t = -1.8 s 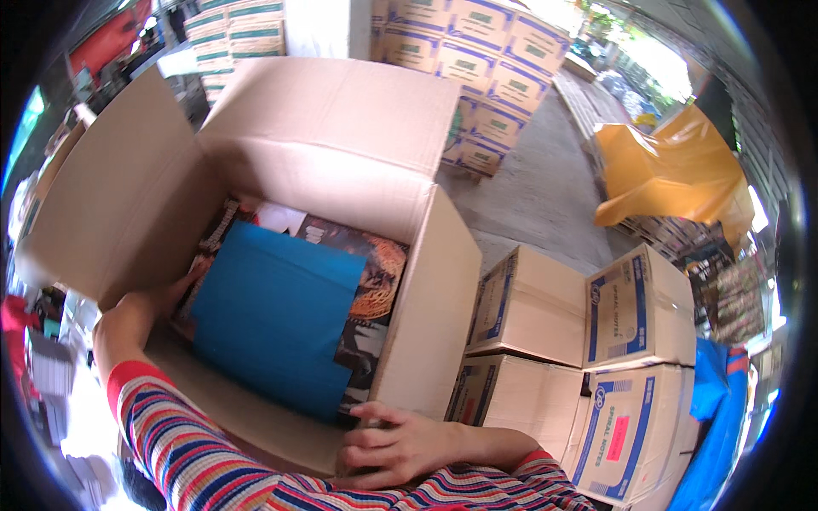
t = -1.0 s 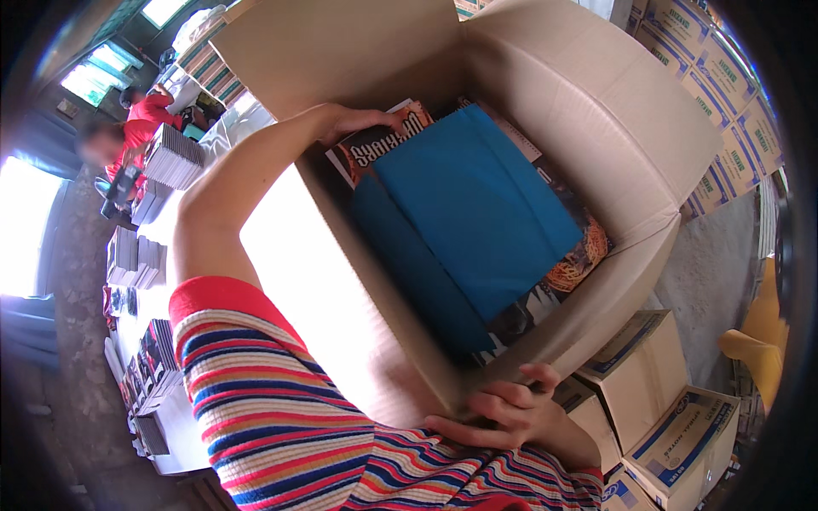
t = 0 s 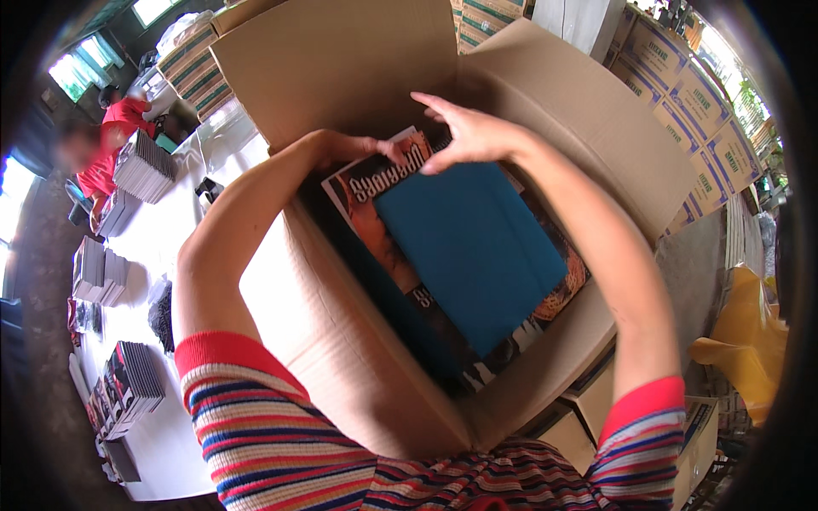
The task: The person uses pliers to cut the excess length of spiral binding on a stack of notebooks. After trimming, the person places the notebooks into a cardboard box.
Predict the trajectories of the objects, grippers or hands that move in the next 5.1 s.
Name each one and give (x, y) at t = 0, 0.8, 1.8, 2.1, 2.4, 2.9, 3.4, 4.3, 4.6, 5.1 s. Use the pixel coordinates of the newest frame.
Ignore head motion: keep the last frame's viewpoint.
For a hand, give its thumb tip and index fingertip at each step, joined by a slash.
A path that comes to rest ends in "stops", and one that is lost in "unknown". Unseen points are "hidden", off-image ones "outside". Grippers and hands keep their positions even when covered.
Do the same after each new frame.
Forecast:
stack of orange Warriors notebooks: (390, 204) (398, 233) (373, 194) (357, 151) (137, 397) outside (183, 444) (191, 451) (194, 434) (183, 442)
loose orange Warriors cover: hidden hidden hidden hidden hidden hidden (154, 404) (129, 331) (122, 316) (656, 348)
left hand: (407, 163)/(405, 167) (386, 192)/(392, 188) (370, 262)/(422, 163) (292, 374)/(119, 476) (123, 264)/(77, 208) (160, 510)/(117, 451) (186, 474)/(177, 445) (177, 453)/(187, 451) (185, 441)/(186, 439) (144, 400)/(106, 370)
right hand: (429, 171)/(415, 94) (428, 218)/(401, 184) (455, 177)/(467, 125) (614, 151)/(655, 136) unknown

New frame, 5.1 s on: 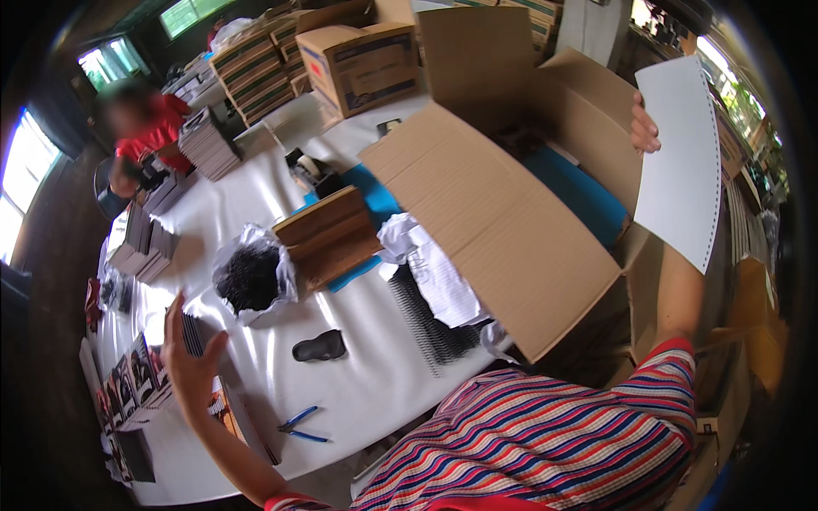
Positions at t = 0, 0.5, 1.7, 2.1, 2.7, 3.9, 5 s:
large open cardboard box: (537, 198) (567, 184) (578, 158) (573, 158) (564, 167) (549, 174) (543, 188)
loose orange Warriors cover: (680, 160) (692, 241) (676, 243) (680, 238) (679, 246) (681, 251) (686, 255)
stack of punched notebooks: hidden hidden hidden (434, 199) (440, 195) (449, 184) (485, 113)
left hand: (229, 335)/(180, 293) (562, 267)/(617, 284) (429, 192)/(411, 194) (439, 188)/(429, 202) (440, 183)/(435, 195) (449, 177)/(443, 189) (499, 112)/(458, 103)
right hand: (676, 94)/(639, 98) (684, 201)/(669, 215) (663, 242)/(660, 265) (665, 242)/(666, 257) (663, 248)/(660, 259) (664, 247)/(660, 259) (671, 248)/(672, 254)

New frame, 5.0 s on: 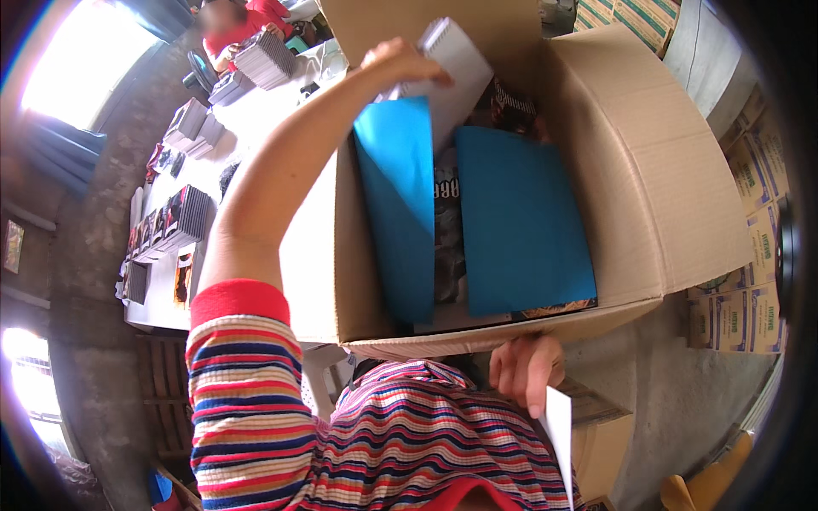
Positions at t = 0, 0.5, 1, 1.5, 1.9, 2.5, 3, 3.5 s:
large open cardboard box: (492, 198) (468, 204) stops
blue sheet: (521, 224) (521, 224) (521, 224) (521, 224) (521, 224) (521, 224) (526, 243) (535, 208)
blue sheet: (399, 204) (399, 204) (399, 204) (399, 204) (435, 199) (466, 244) (471, 248) (526, 206)
loose orange Warriors cover: (559, 441) (735, 260) (336, 145) (297, 225) (301, 234) (303, 232) (297, 228) (295, 232)
stack of punched notebooks: (441, 83) (416, 22) (317, 186) (307, 230) (311, 241) (313, 236) (307, 233) (306, 238)
left hand: (451, 85)/(414, 67) outside (203, 129)/(296, 107) (259, 213)/(280, 205) (263, 226)/(287, 217) stops
right hand: (555, 405)/(531, 416) (753, 215)/(734, 177) (328, 76)/(362, 79) (441, 96)/(437, 106) (417, 131)/(406, 107) (462, 171)/(466, 133) (450, 200)/(431, 170) (496, 89)/(492, 85)

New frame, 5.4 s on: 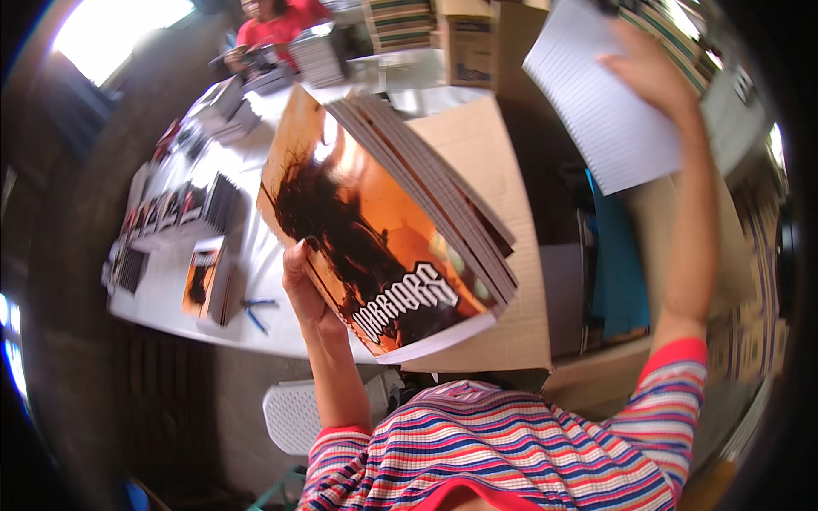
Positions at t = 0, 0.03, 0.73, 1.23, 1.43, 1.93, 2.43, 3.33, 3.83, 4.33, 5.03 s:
blue sheet: (624, 262) (624, 262) (624, 262) (624, 262) (624, 262) (624, 262) (624, 262) (624, 262) (624, 262) (609, 269) (638, 233)
blue sheet: (610, 262) (610, 262) (610, 262) (610, 262) (610, 262) (610, 262) (610, 262) (610, 262) (610, 262) (593, 268) (626, 237)
loose orange Warriors cover: (358, 236) (342, 244) (233, 287) (208, 271) (201, 266) (185, 256) (203, 277) (194, 276) (194, 276) hidden hidden
stack of punched notebooks: (383, 230) (372, 231) (224, 278) (290, 279) (297, 282) (182, 260) (206, 283) (198, 278) (198, 278) hidden hidden
white lined notebook pages: (607, 102) (603, 83) (194, 239) (279, 265) (286, 270) hidden hidden hidden hidden hidden hidden
stack of dark Warriors notebooks: (553, 317) (553, 317) (553, 317) (553, 317) (553, 317) (553, 317) (553, 317) (553, 317) (553, 317) (553, 317) (567, 306)
left hand: (294, 250)/(315, 209) (278, 257)/(300, 210) (220, 303)/(204, 284) (290, 326)/(243, 297) (296, 310)/(259, 297) (120, 270)/(124, 275) (196, 332)/(218, 334) (205, 232)/(191, 210) (582, 218)/(586, 177) (574, 256)/(554, 243) (565, 285)/(551, 279)
right hand: (589, 62)/(587, 35) (598, 38)/(595, 7) (227, 250)/(236, 227) (322, 295)/(304, 274) (321, 302)/(295, 269) (191, 252)/(195, 245) (194, 268)/(199, 284) (431, 172)/(394, 113) (527, 374)/(558, 340) (639, 364)/(660, 328) (629, 303)/(629, 271)

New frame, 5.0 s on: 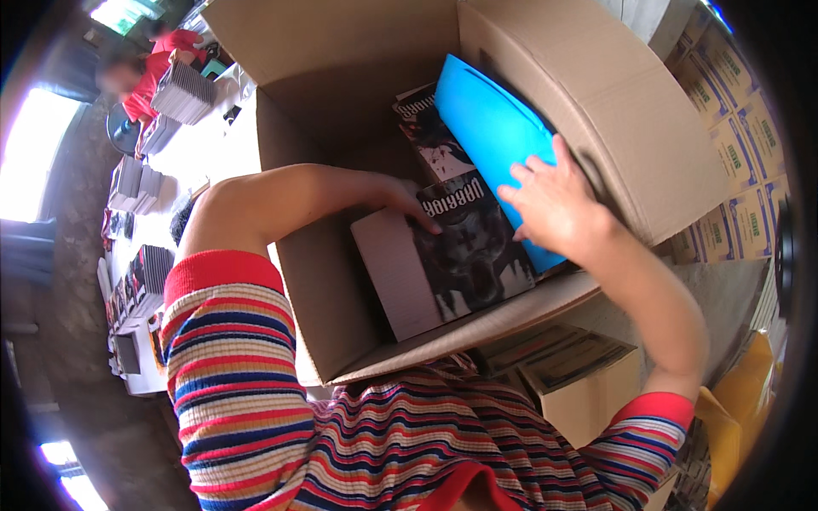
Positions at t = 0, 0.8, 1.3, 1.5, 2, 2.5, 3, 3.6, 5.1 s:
blue sheet: (511, 141) (534, 141) (525, 149) (526, 152) (528, 156) (521, 225) stops
blue sheet: (492, 153) (521, 147) (512, 157) (513, 160) (509, 161) (455, 152) stops
stack of dark Warriors notebooks: (467, 249) (436, 254) (417, 257) (409, 258) (411, 259) (388, 236) (388, 252) (387, 251) (381, 236)
right hand: (524, 237)/(515, 193) (534, 207)/(528, 187) (534, 213)/(535, 189) (527, 216)/(534, 190) (519, 241)/(498, 196) (406, 249)/(399, 221) (402, 267)/(409, 251) (402, 265)/(404, 255) (449, 304)/(432, 214)

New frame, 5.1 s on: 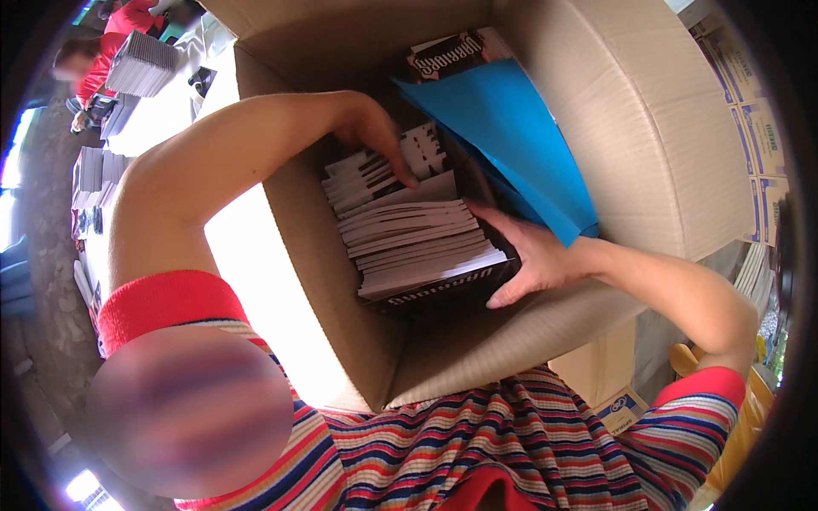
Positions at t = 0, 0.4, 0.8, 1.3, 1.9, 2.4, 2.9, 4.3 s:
stack of dark Warriors notebooks: (415, 230) (415, 228) (413, 228) (415, 228) (415, 229) (416, 232) (419, 209) (228, 383)
left hand: (413, 192)/(406, 181) (416, 202)/(412, 195) (416, 196)/(407, 189) (421, 188)/(413, 187) (405, 199)/(400, 171) (417, 200)/(408, 175) (405, 148)/(421, 102) unknown
right hand: (497, 307)/(470, 197) (478, 292)/(467, 166) (472, 307)/(448, 190) (475, 304)/(454, 198) (480, 295)/(460, 190) (477, 295)/(455, 233) (488, 292)/(484, 167) (178, 364)/(197, 362)

